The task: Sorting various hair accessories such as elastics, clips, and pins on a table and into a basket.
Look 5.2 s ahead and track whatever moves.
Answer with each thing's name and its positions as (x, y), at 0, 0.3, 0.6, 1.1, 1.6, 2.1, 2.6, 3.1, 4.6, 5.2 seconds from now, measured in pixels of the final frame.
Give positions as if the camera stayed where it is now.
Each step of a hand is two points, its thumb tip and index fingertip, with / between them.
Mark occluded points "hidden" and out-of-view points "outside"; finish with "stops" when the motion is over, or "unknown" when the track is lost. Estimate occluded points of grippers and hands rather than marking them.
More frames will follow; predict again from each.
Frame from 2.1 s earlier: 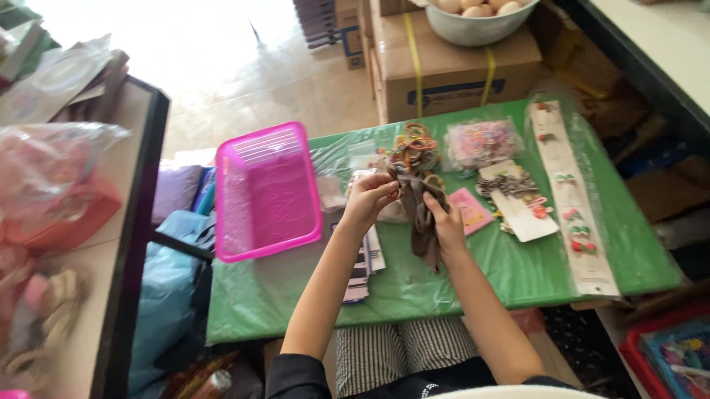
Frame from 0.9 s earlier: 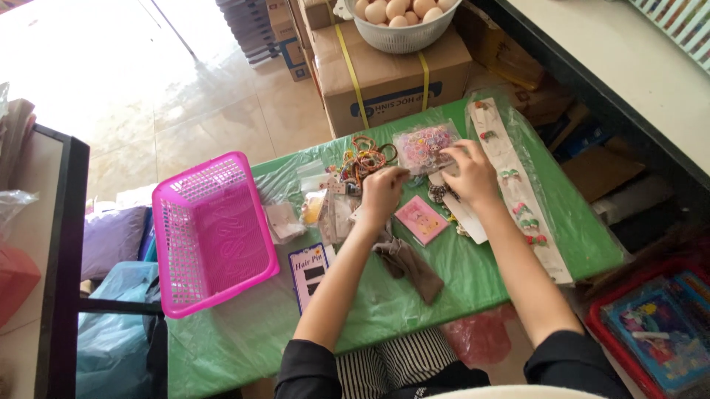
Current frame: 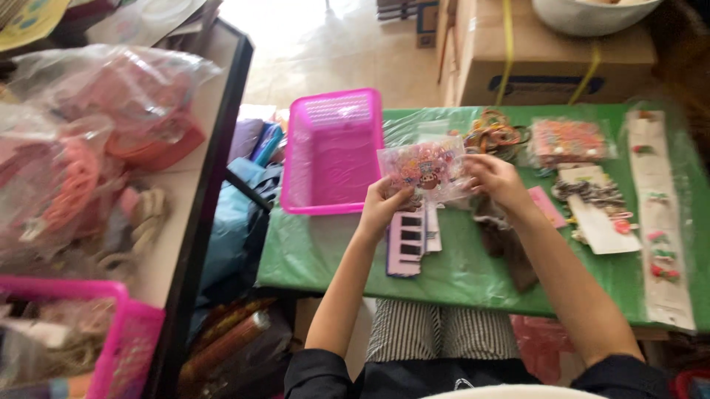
pink plastic basket: (332, 152) (330, 157) (329, 182) (335, 210) stops
clear pouch of pastel elastics: (423, 168) (381, 175) (383, 173) (332, 183) (331, 191) (321, 186) (338, 187) (338, 187) hidden hidden
clear pouch of orange multicolour elastics: (569, 142) (569, 142) (569, 142) (569, 142) (569, 142) (569, 142) (569, 142) (555, 148) (335, 190) (330, 187)
left hand: (411, 189)/(411, 180) (378, 227)/(361, 205) (359, 246)/(359, 239) (326, 219)/(317, 206) (331, 220)/(328, 202) (331, 227)/(326, 204) (507, 168)/(496, 136) (544, 172)/(522, 150) (315, 192)/(304, 186) (320, 201)/(318, 197)
right hand: (476, 162)/(472, 151) (416, 174)/(414, 165) (414, 176)/(414, 167) (352, 189)/(354, 177) (353, 185)/(353, 176) (324, 196)/(326, 193) (528, 129)/(530, 121) (595, 157)/(599, 162) (362, 183)/(364, 185) (342, 190)/(342, 188)

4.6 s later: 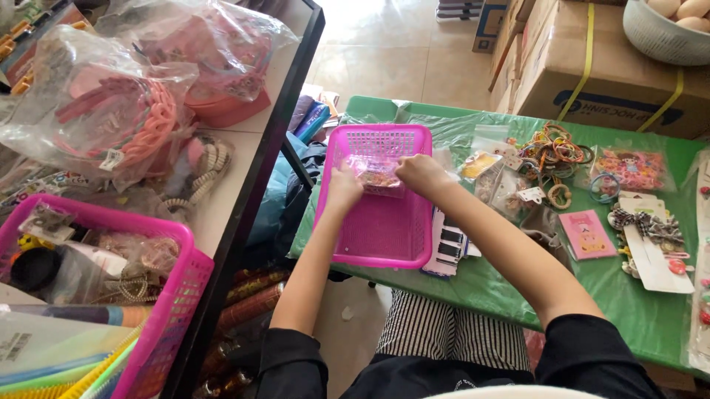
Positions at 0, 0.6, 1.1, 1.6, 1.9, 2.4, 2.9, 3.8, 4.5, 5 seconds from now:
pouch of pink elastics with cartoon girl: (630, 170) (630, 170) (630, 170) (625, 168) (664, 154) (539, 120) (385, 168) stops
pouch of elastics with purple cartoon: hidden hidden hidden hidden hidden (634, 170) (634, 170) (634, 170) (634, 170) (653, 160)
left hand: (354, 173)/(344, 165) (359, 182)/(357, 178) (483, 168)/(483, 150) (607, 180)/(596, 166) (611, 179)/(600, 165) (496, 141)/(500, 129) (361, 168)/(364, 177) (357, 173)/(357, 179) (600, 189)/(593, 187) (599, 202)/(590, 192)
right hand: (406, 172)/(407, 174) (383, 175)/(384, 173) (554, 130)/(554, 121) (650, 179)/(657, 185) (693, 169)/(694, 170) (580, 141)/(570, 139) (413, 183)/(409, 164) (403, 168)/(405, 170) (661, 183)/(669, 178) (676, 175)/(679, 173)

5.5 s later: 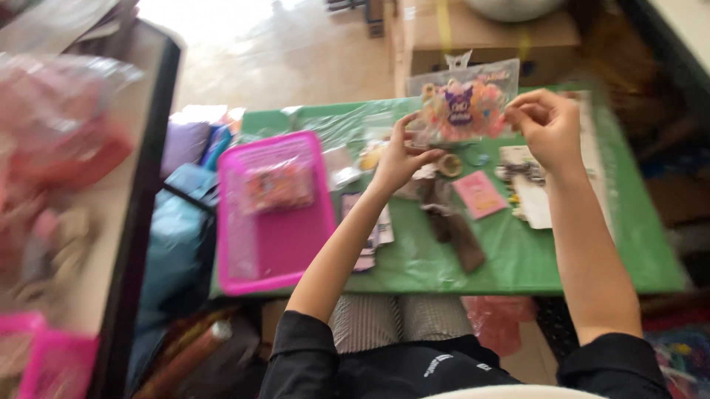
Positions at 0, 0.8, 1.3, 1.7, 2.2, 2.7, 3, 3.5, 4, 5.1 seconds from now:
brown fabric headband: (453, 229) (453, 229) (453, 229) (453, 229) (453, 229) (451, 222) (455, 232) (480, 237) (497, 240) (438, 248)
pouch of elastics with purple cartoon: (463, 105) (274, 186) (276, 182) (270, 181) stops
bunch of white cards with hair clips: (526, 185) (526, 185) (526, 185) (526, 185) (526, 185) (526, 185) (526, 185) (526, 185) (547, 170) (335, 177)
left hand: (435, 155)/(409, 116) (256, 205)/(242, 192) (249, 192)/(250, 193) (247, 189)/(248, 188) (368, 176)/(361, 184) (428, 216)/(424, 199) (440, 239)/(433, 206) (452, 227)/(452, 199) (479, 229)/(483, 207) (323, 194)/(329, 174)
right hand: (507, 111)/(511, 107) (297, 187)/(295, 178) (298, 189)/(291, 172) (294, 178)/(291, 169) (422, 145)/(412, 140) (438, 226)/(445, 198) (458, 245)/(446, 221) (559, 183)/(583, 175) (530, 202)/(575, 176) (343, 166)/(341, 161)

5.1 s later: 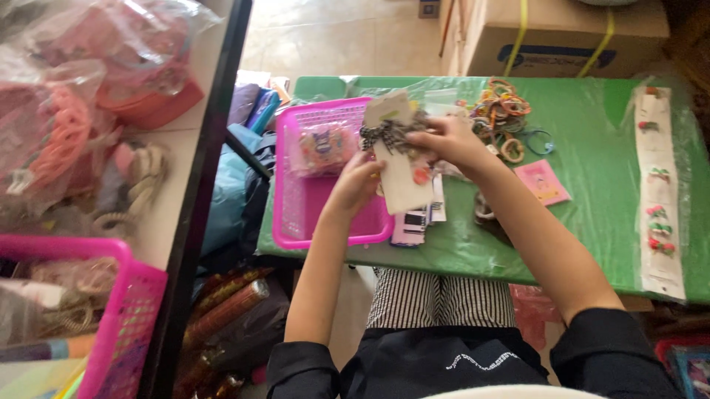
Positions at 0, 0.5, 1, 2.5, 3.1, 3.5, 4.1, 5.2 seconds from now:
brown fabric headband: (490, 219) (490, 219) (490, 219) (490, 219) (564, 223) (567, 222) (516, 222) (516, 222)
bunch of white cards with hair clips: (398, 147) (379, 155) (372, 145) stops
small pink packet: (540, 183) (540, 183) (540, 183) (540, 183) (540, 183) (544, 175) (467, 187) (331, 122)
left hand: (382, 165)/(387, 146) (375, 166)/(381, 147) (382, 181)/(369, 141) (468, 191)/(463, 143) (512, 233)/(517, 209) (508, 234)/(518, 210) (438, 198)/(436, 175) (328, 136)/(318, 133)
right hand: (413, 136)/(407, 132) (365, 141)/(387, 134) (373, 124)/(383, 114) (533, 141)/(538, 126) (542, 225)/(541, 204) (525, 197)/(560, 164) (475, 214)/(482, 166) (343, 145)/(343, 140)

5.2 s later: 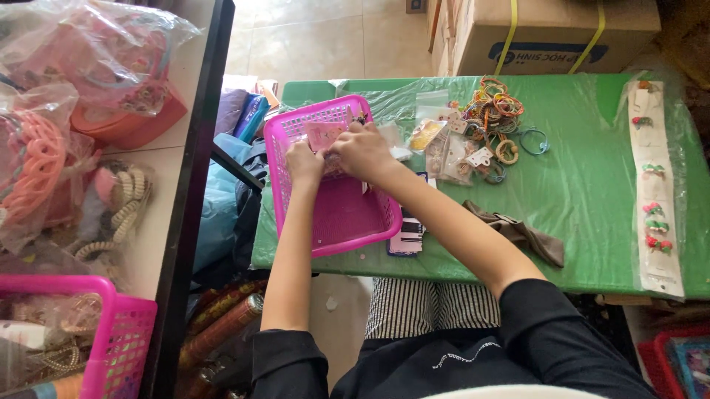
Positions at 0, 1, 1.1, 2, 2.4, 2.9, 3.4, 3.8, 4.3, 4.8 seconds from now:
purple-edged Hair Pin card: (408, 227) (419, 210) (433, 197) (322, 140) (321, 139) (322, 136) (315, 141) stops
white card of bobby pins: hidden hidden (417, 204) (417, 204) (417, 204) (417, 204) (420, 204) (446, 194) (322, 143) (312, 139)
left hand: (323, 149)/(312, 146) (358, 203)/(352, 189) (355, 204)/(349, 190) (303, 146)/(283, 126) (307, 147)/(292, 131) (316, 164)/(312, 143) (379, 194)/(375, 176) (396, 206)/(387, 183) (315, 146)/(316, 137) (317, 152)/(303, 145)
right hand: (339, 159)/(339, 153) (428, 186)/(437, 177) (443, 172)/(450, 163) (352, 141)/(355, 120) (348, 144)/(352, 141) (383, 127)/(382, 118) (421, 208)/(440, 205) (453, 194)/(462, 187) (340, 160)/(338, 144) (330, 145)/(330, 145)

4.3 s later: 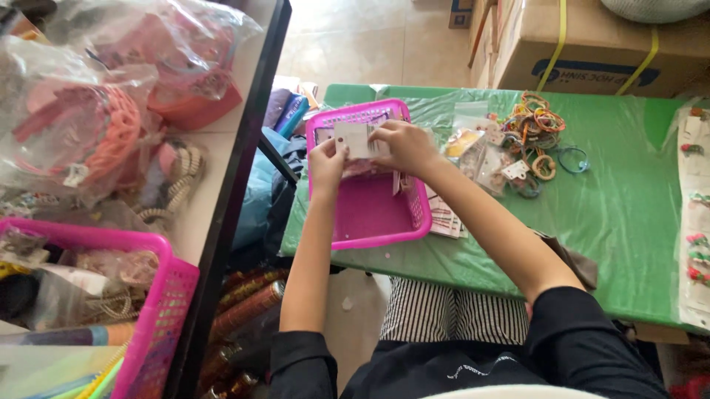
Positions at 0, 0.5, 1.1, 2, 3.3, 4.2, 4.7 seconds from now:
white card of bobby pins: (444, 216) (444, 216) (439, 204) (437, 151) (349, 132) stops
white card of bobby pins: hidden hidden hidden (446, 212) (439, 206) (482, 202) (369, 162)
left hand: (347, 146)/(348, 137) (347, 152)/(334, 144) (398, 180)/(395, 183) (410, 194)/(402, 173) (402, 213)/(405, 204) (415, 224)/(417, 212) (362, 177)/(353, 161)
right hand: (371, 160)/(371, 145) (361, 146)/(360, 146) (433, 214)/(443, 177) (472, 144)/(471, 138) (428, 222)/(443, 183) (503, 193)/(509, 180) (392, 169)/(393, 155)

